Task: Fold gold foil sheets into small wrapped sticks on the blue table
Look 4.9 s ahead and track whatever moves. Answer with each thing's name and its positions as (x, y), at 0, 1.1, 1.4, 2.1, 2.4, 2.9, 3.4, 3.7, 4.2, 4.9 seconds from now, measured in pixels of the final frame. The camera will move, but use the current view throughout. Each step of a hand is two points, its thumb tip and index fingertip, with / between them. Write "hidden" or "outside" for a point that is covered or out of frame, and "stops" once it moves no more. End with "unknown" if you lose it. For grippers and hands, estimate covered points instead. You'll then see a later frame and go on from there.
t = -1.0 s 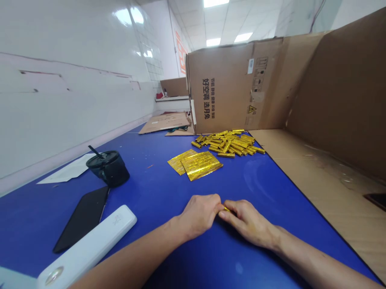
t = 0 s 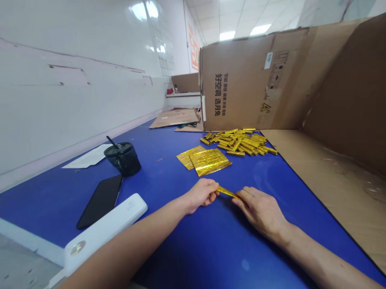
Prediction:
folded gold foil strip: (226, 192) (225, 193) (227, 194) (231, 205) (230, 199) (228, 197) (230, 201) (232, 202) (228, 193) (229, 192)
left hand: (221, 183)/(218, 195) (219, 178)/(217, 198) (222, 186)/(217, 196) (230, 204)/(227, 212) (225, 199)/(223, 204) (222, 187)/(223, 202) (229, 201)/(231, 207) (227, 197)/(224, 208) (223, 182)/(222, 198) (224, 187)/(221, 196)
right hand: (235, 199)/(238, 201) (237, 199)/(243, 208) (237, 195)/(234, 193) (231, 207)/(239, 217) (233, 203)/(241, 214) (237, 199)/(239, 206) (232, 204)/(235, 215) (233, 204)/(240, 215) (237, 198)/(243, 208) (237, 193)/(243, 208)

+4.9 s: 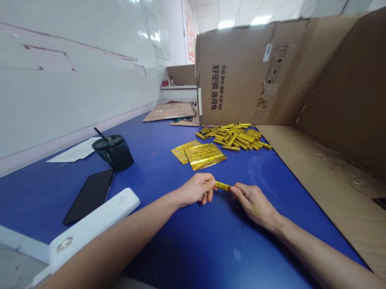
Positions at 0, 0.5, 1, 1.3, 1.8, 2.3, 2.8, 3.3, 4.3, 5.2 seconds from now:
folded gold foil strip: (223, 186) (225, 187) (225, 187) (223, 177) (225, 194) (225, 194) (231, 185) (222, 186) stops
left hand: (218, 181)/(216, 190) (222, 188)/(221, 197) (219, 184)/(219, 193) (216, 176)/(219, 186) (229, 202)/(229, 206) (231, 202)/(226, 190) (223, 181)/(221, 181) (220, 186)/(219, 179) (216, 181)/(217, 178) (215, 179)/(215, 183)
right hand: (231, 187)/(236, 201) (231, 185)/(237, 198) (233, 184)/(236, 196) (234, 181)/(235, 190) (229, 187)/(230, 195) (226, 195)/(230, 203) (231, 188)/(230, 185) (228, 186)/(228, 190) (230, 188)/(225, 187) (229, 191)/(234, 203)

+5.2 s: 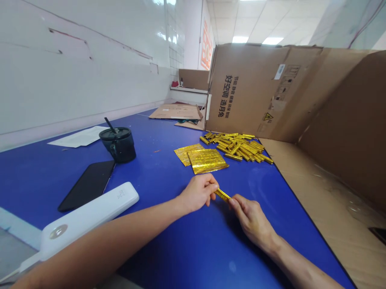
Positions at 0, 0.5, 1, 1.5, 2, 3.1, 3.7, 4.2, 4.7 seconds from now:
folded gold foil strip: (223, 195) (222, 191) (224, 200) (223, 194) (223, 195) (220, 188) (225, 198) (221, 204) (223, 207)
left hand: (218, 186)/(217, 189) (220, 183)/(218, 186) (228, 200)/(225, 203) (222, 185)/(218, 189) (218, 191)/(222, 185) (215, 181)/(217, 180) (224, 194)/(225, 194) (221, 197)/(222, 200) (223, 198)/(226, 202)
right hand: (230, 199)/(233, 212) (229, 200)/(230, 213) (224, 207)/(226, 219) (229, 200)/(231, 214) (231, 196)/(234, 214) (240, 190)/(240, 194) (237, 190)/(238, 201) (233, 196)/(231, 200) (231, 197)/(235, 208)

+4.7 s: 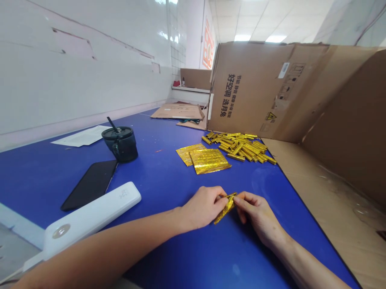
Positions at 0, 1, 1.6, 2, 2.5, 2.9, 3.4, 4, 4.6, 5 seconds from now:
folded gold foil strip: (226, 209) (232, 204) (232, 201) (232, 208) (231, 203) (231, 201) (231, 201) (231, 196) (231, 194) (232, 192)
left hand: (226, 200)/(228, 203) (228, 208)/(239, 208) (227, 209)/(239, 207) (232, 212)/(243, 207) (230, 213)/(245, 203) (231, 213)/(245, 203) (232, 211)/(246, 200) (231, 207)/(244, 194) (232, 208)/(241, 194) (229, 205)/(239, 198)
right hand: (234, 198)/(238, 209) (240, 190)/(239, 197) (235, 195)/(234, 185) (236, 199)/(233, 192) (233, 209)/(229, 190) (231, 209)/(231, 190) (237, 210)/(230, 191) (234, 207)/(230, 194) (236, 206)/(231, 194) (237, 206)/(231, 201)

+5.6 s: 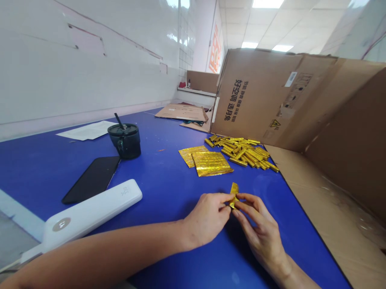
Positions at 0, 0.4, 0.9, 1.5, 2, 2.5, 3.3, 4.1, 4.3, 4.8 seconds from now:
folded gold foil strip: (233, 197) (233, 196) (234, 200) (230, 208) (231, 208) (231, 210) (232, 209) (234, 205) (237, 206) (234, 205)
left hand: (229, 208)/(240, 202) (227, 208)/(240, 206) (230, 211)/(239, 204) (232, 207)/(239, 204) (227, 207)/(236, 205) (228, 207)/(235, 206) (227, 205)/(233, 197) (244, 211)/(239, 205) (240, 208)/(239, 204) (237, 206)/(236, 201)
right hand: (239, 212)/(232, 204) (238, 212)/(232, 206) (238, 215)/(231, 209) (238, 214)/(232, 207) (237, 213)/(232, 209) (238, 213)/(232, 213) (238, 209)/(231, 209) (240, 212)/(236, 210) (238, 212)/(238, 204) (238, 210)/(234, 204)

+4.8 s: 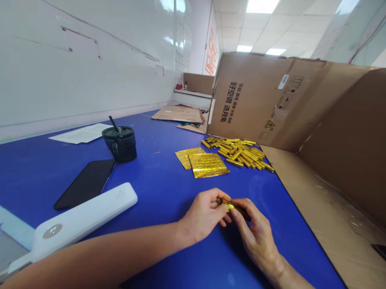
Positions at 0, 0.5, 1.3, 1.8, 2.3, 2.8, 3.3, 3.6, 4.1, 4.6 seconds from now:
folded gold foil strip: (230, 206) (230, 209) (230, 209) (226, 206) (225, 210) (225, 212) (226, 213) (227, 211) (226, 215) (225, 208)
left hand: (233, 207)/(231, 202) (223, 204)/(225, 203) (221, 204)/(223, 202) (222, 206)/(228, 199) (226, 211)/(228, 207) (224, 209)/(228, 205) (226, 211)/(230, 207) (225, 211)/(230, 206) (226, 214)/(228, 212) (221, 207)/(225, 207)
right hand: (234, 211)/(230, 205) (226, 210)/(229, 204) (231, 211)/(227, 204) (232, 211)/(226, 208) (231, 211)/(227, 214) (231, 212)/(225, 213) (231, 211)/(226, 215) (230, 210)/(227, 212) (231, 211)/(229, 220) (230, 207)/(228, 214)

